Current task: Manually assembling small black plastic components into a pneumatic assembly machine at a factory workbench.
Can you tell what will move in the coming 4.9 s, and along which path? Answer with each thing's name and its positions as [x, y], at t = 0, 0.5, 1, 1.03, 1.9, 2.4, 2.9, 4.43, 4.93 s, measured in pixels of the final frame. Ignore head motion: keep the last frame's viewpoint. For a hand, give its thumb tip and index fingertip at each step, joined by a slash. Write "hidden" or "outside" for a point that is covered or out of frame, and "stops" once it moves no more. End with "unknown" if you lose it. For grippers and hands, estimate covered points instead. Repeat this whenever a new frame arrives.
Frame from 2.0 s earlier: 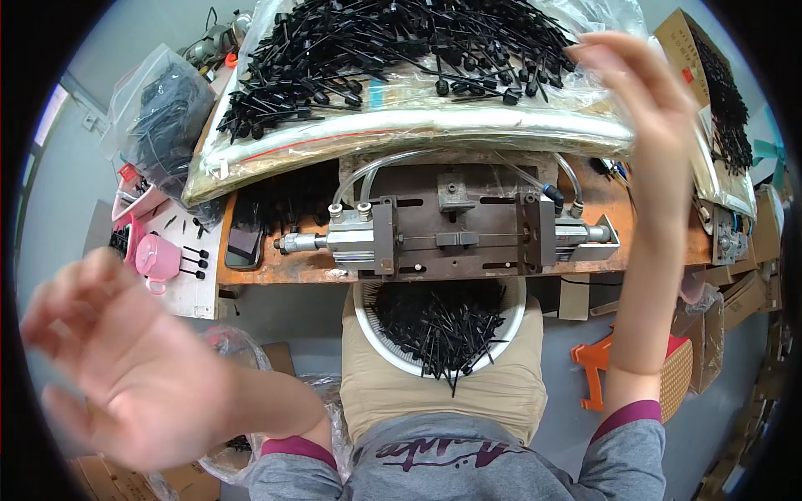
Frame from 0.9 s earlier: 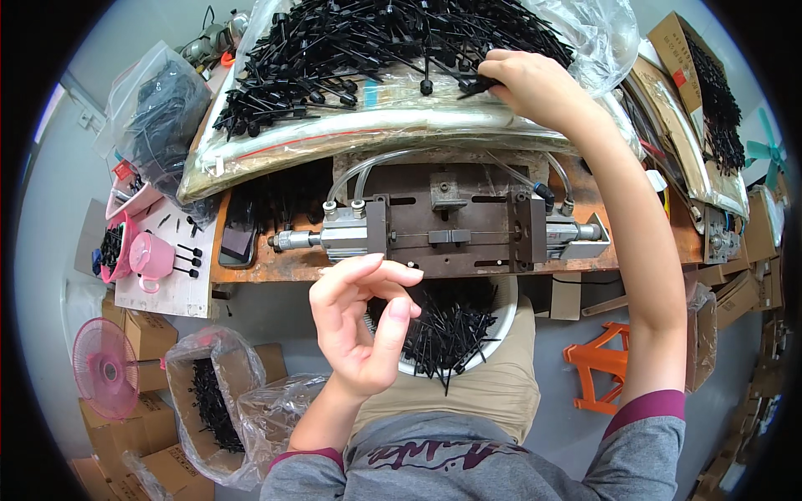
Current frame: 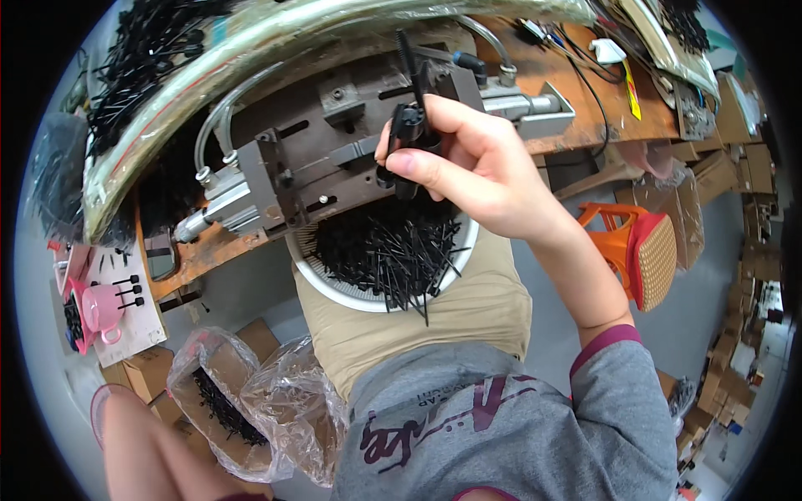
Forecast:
black plastic applicator wand: [406, 132] [403, 161] [376, 195] [373, 192] [349, 215] [324, 259] [312, 273] [391, 253] [397, 346]
black plastic applicator wand: [411, 125] [407, 155] [381, 177] [378, 177] [398, 181] [404, 237] [375, 207] [358, 144] [425, 200]
black plastic applicator wand: [419, 100] [412, 132] [388, 151] [385, 151] [419, 161] [442, 252] [447, 249] [447, 192] [463, 164]
right hand: [395, 165]/[391, 150] [392, 201]/[386, 184] [389, 183]/[371, 184] [385, 186]/[367, 189] [397, 183]/[380, 199] [417, 223]/[379, 192] [413, 212]/[381, 171] [426, 182]/[427, 193] [446, 151]/[399, 174]

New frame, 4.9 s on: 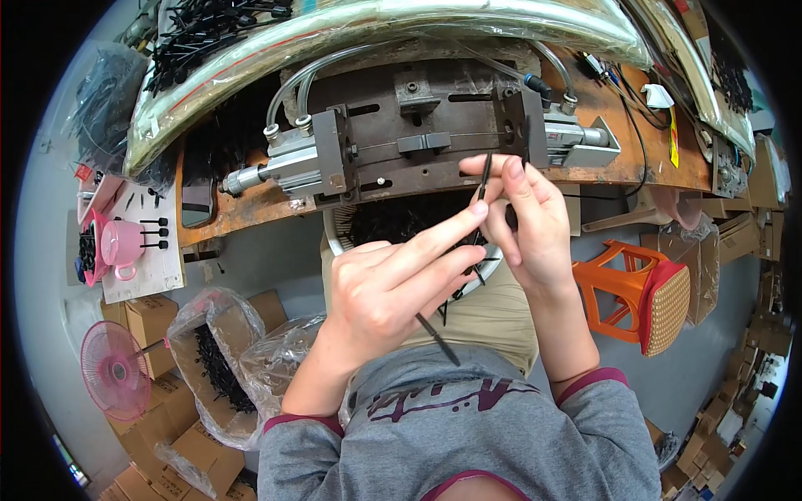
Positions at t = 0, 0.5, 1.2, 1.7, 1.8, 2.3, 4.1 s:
black plastic applicator wand: [429, 329] [422, 343] [435, 270] [442, 227] [443, 227] [432, 319] [413, 365]
black plastic applicator wand: [482, 200] [484, 217] [427, 161] [424, 138] [424, 134] hidden hidden
black plastic applicator wand: [521, 175] [541, 174] [541, 170] [511, 213] [509, 212] [490, 218] [487, 250]
left hand: [458, 278]/[466, 252] [457, 292]/[463, 266] [438, 227]/[434, 206] [434, 201]/[431, 182] [434, 202]/[431, 182] [474, 278]/[485, 247] [460, 310]/[461, 285]
right hand: [509, 161]/[463, 172] [499, 175]/[470, 187] [532, 166]/[505, 197] [504, 205]/[481, 196] [503, 207]/[481, 200] [490, 198]/[469, 204] [515, 176]/[496, 196]

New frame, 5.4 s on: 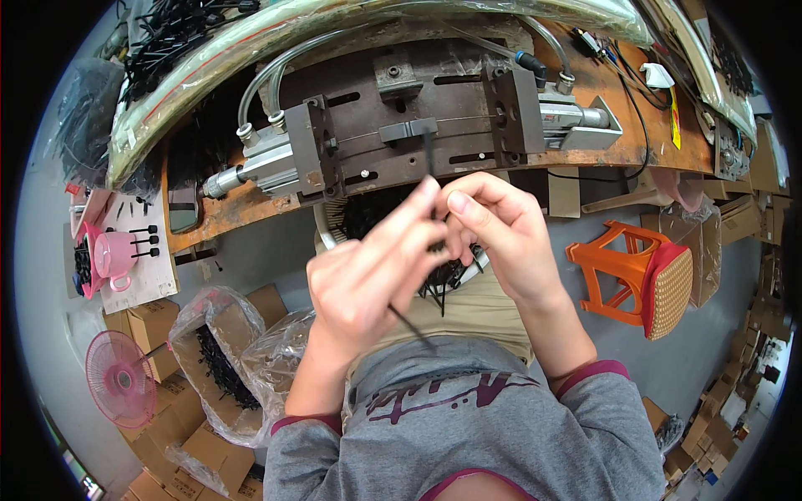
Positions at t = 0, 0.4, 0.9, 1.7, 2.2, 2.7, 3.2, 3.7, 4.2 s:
black plastic applicator wand: [401, 318] [436, 227] [439, 222] [463, 271] [475, 248] [470, 253] [460, 245] [405, 159] [408, 129]
black plastic applicator wand: [434, 188] [409, 125] [408, 122] hidden hidden hidden hidden hidden hidden
left hand: [432, 249]/[424, 225] [425, 196]/[417, 176] [424, 195]/[417, 172] [460, 330]/[462, 298] [460, 321]/[457, 288] [451, 316]/[450, 291] [452, 307]/[447, 277] [421, 216]/[413, 193] [428, 190]/[419, 174]
right hand: [458, 198]/[441, 199] [477, 208]/[466, 202] [451, 258]/[466, 197] [534, 161]/[499, 174] [510, 177]/[473, 199] [506, 193]/[468, 209] [480, 202]/[451, 218] [468, 213]/[455, 197] [462, 237]/[453, 230]

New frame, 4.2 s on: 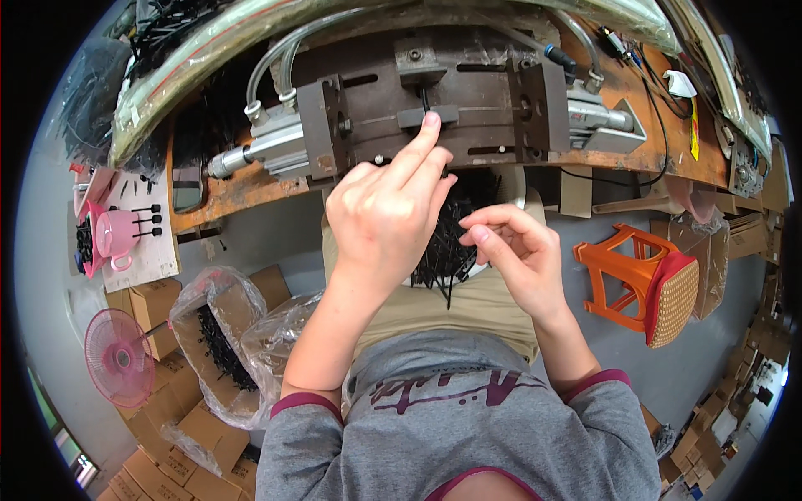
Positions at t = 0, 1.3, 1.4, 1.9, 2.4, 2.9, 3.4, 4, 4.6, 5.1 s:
white plastic basket of black parts: [441, 238] [426, 214] [428, 216] [413, 228] [429, 223] stops
left hand: [445, 180]/[437, 163] [356, 230]/[325, 209] [357, 232]/[326, 211] [351, 251]/[325, 223] [374, 275]/[348, 254] [375, 273]/[349, 252] [382, 274]/[360, 252] [390, 274]/[371, 251] [399, 276]/[384, 249] [400, 277]/[386, 250]
right hand: [477, 231]/[468, 224] [442, 209]/[418, 169] [443, 213]/[419, 170] [445, 231]/[435, 207] unknown

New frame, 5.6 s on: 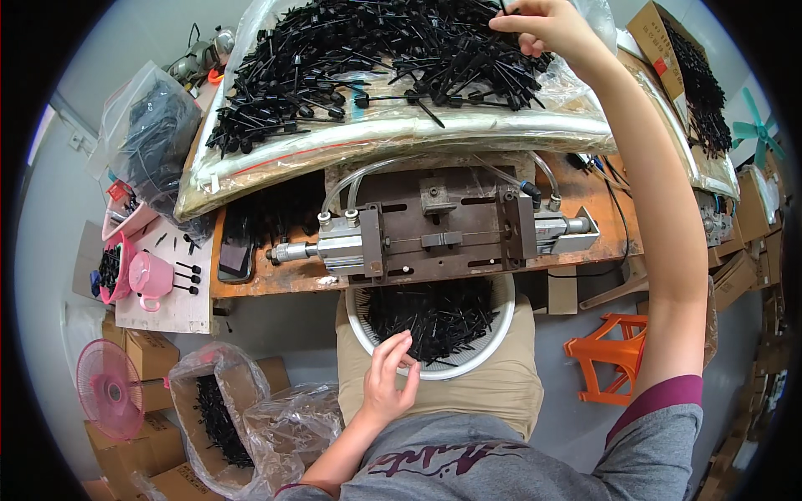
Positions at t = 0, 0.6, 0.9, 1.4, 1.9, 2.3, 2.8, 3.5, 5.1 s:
black plastic applicator wand: hidden [524, 34] [464, 242] [443, 255] [441, 235] [439, 233] [434, 270] [427, 334] [401, 384]
black plastic applicator wand: [506, 18] [557, 32] [497, 201] [545, 241] [538, 256] [523, 260] [508, 264] [447, 270] hidden
black plastic applicator wand: hidden hidden [464, 206] [517, 228] [508, 243] [498, 259] [488, 262] [477, 272] [447, 309]
left hand: [414, 364]/[407, 338] [418, 345]/[415, 320] [440, 311]/[428, 263] [451, 305]/[448, 280] [449, 290]/[447, 271] [448, 289]/[446, 271] [454, 317]/[419, 250] [453, 313]/[444, 286] [451, 364]/[440, 338]
right hand: [499, 29]/[504, 27] [552, 30]/[542, 30] [493, 217]/[476, 205] [532, 254]/[524, 236] [521, 277]/[519, 254] [507, 287]/[507, 264] [498, 284]/[496, 263] [470, 304]/[466, 272] [459, 265]/[436, 267]

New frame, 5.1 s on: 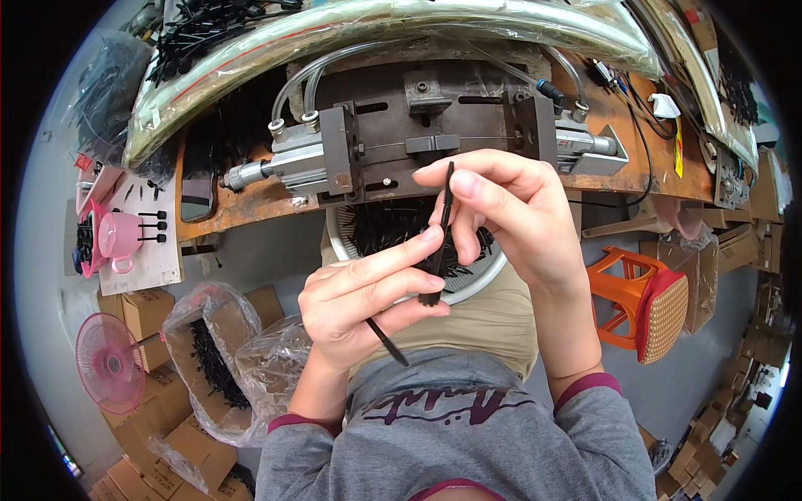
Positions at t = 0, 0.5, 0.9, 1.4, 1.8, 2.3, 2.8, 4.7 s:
black plastic applicator wand: [381, 336] [395, 343] [401, 344] [404, 345] [409, 338] [441, 232] [449, 215] [479, 251]
black plastic applicator wand: [440, 238] [453, 241] [456, 244] [459, 244] [458, 243] [432, 148] [430, 136] hidden
left hand: [445, 309]/[431, 275] [446, 321]/[427, 285] [446, 317]/[429, 285] [451, 311]/[445, 285] [451, 305]/[445, 277] [440, 218]/[433, 197] [439, 207]/[435, 183] [465, 315]/[467, 282]
right hand: [458, 178]/[425, 180] [484, 165]/[460, 185] [484, 167]/[459, 187] [485, 189]/[464, 198] [479, 194]/[463, 199] [478, 206]/[472, 194] [479, 217]/[472, 195] [508, 200]/[488, 210]

